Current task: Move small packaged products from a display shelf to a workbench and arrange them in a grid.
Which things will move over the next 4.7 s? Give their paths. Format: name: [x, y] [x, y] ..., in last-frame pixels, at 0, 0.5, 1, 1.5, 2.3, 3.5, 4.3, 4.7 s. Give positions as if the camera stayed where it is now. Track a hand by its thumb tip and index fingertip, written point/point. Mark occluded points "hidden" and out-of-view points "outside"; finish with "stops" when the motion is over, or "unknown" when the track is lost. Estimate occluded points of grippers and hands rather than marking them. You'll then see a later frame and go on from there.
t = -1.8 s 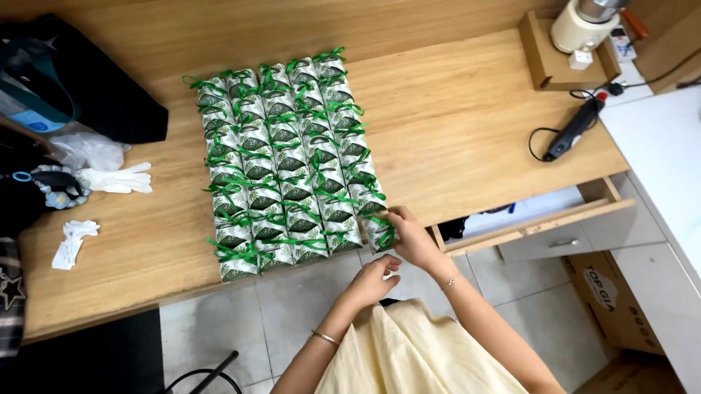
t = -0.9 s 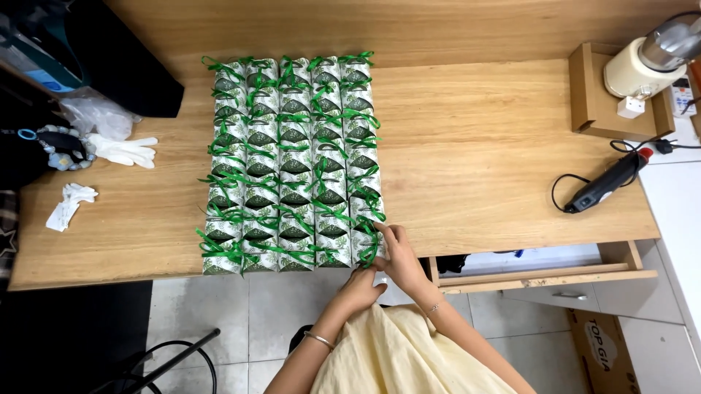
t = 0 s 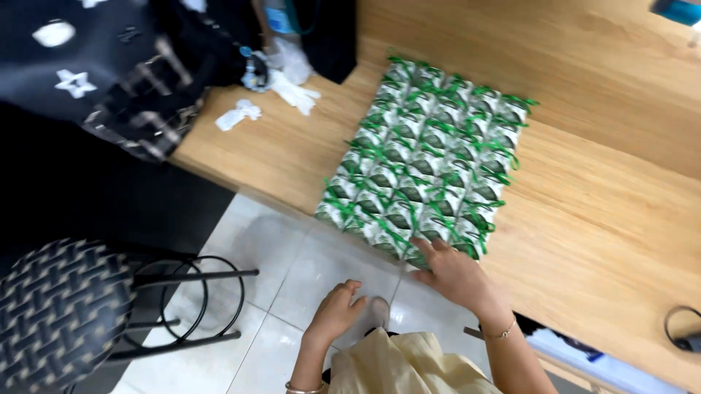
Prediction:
left hand: [364, 299]/[357, 285] outside outside outside outside unknown
right hand: [414, 274]/[416, 238] outside/[222, 378] outside outside outside unknown

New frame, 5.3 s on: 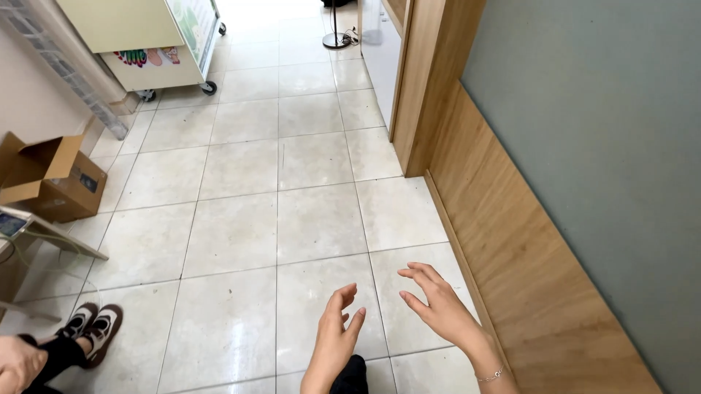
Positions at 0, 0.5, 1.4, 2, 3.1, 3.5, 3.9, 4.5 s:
left hand: [363, 308]/[354, 287] [331, 150]/[324, 139] [351, 47]/[346, 45] outside outside outside outside outside
right hand: [401, 294]/[399, 273] [364, 144]/[366, 137] [370, 29]/[371, 27] outside outside outside outside outside

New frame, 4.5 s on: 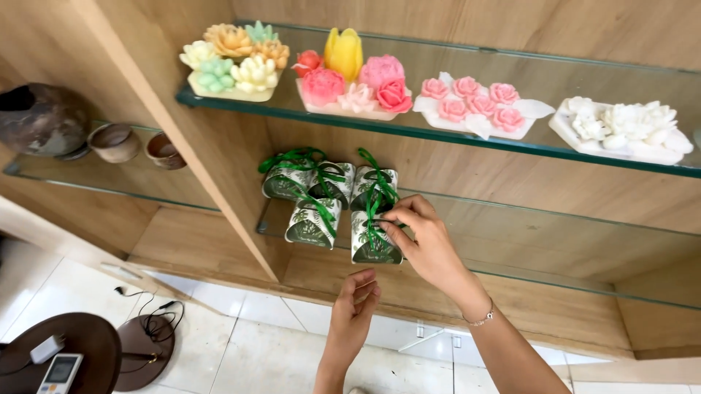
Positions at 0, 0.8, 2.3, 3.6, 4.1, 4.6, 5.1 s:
green and white gift box with ribbon: [376, 236] outside outside outside outside outside hidden
left hand: [376, 292]/[372, 273] outside outside outside outside unknown
right hand: [385, 228]/[384, 220] outside outside outside outside unknown

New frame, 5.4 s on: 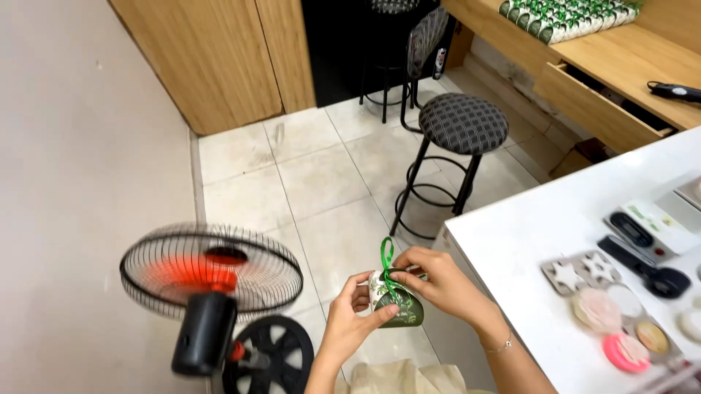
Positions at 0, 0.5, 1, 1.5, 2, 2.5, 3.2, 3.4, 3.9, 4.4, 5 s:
green and white gift box with ribbon: [395, 300] [363, 174] [365, 90] [358, 46] [369, 20] outside outside outside outside [633, 14] [647, 24]
left hand: [397, 309]/[375, 273] [363, 179]/[351, 164] [365, 95]/[357, 91] [358, 51]/[355, 49] [369, 21]/[370, 23] outside outside outside [556, 11]/[564, 12] [587, 17]/[588, 21] [575, 22]/[575, 25]
right hand: [395, 277]/[397, 271] [363, 152]/[366, 153] [365, 70]/[368, 72] [361, 30]/[363, 32] [374, 7]/[376, 9] outside outside outside outside [639, 12]/[642, 12] [655, 24]/[656, 20]

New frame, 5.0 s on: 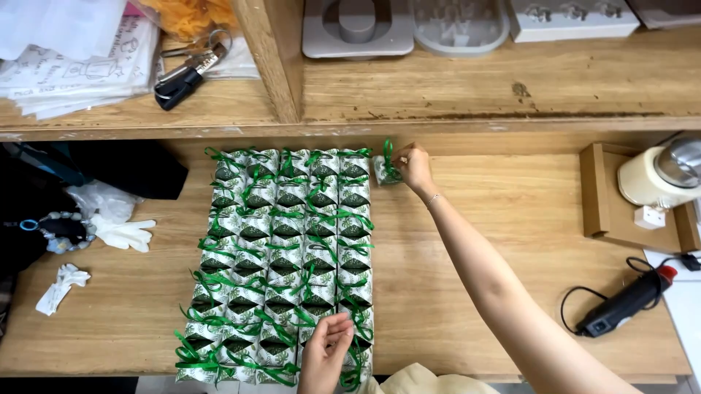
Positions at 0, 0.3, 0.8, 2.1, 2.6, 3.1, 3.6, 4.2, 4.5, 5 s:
left hand: [351, 332]/[347, 317] [364, 314]/[360, 299] [358, 315]/[354, 302] outside outside outside outside unknown
right hand: [397, 163]/[392, 157] [397, 167]/[395, 149] [389, 181]/[395, 164] outside outside outside outside unknown

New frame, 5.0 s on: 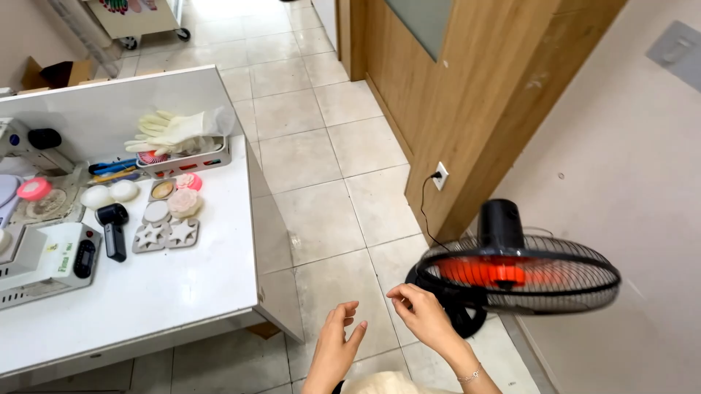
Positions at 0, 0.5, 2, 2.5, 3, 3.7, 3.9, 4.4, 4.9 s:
left hand: [364, 324]/[356, 304] [324, 187]/[321, 179] [282, 8]/[281, 9] outside outside outside outside outside outside
right hand: [394, 300]/[390, 295] [348, 181]/[347, 181] [300, 5]/[299, 7] outside outside outside outside outside outside

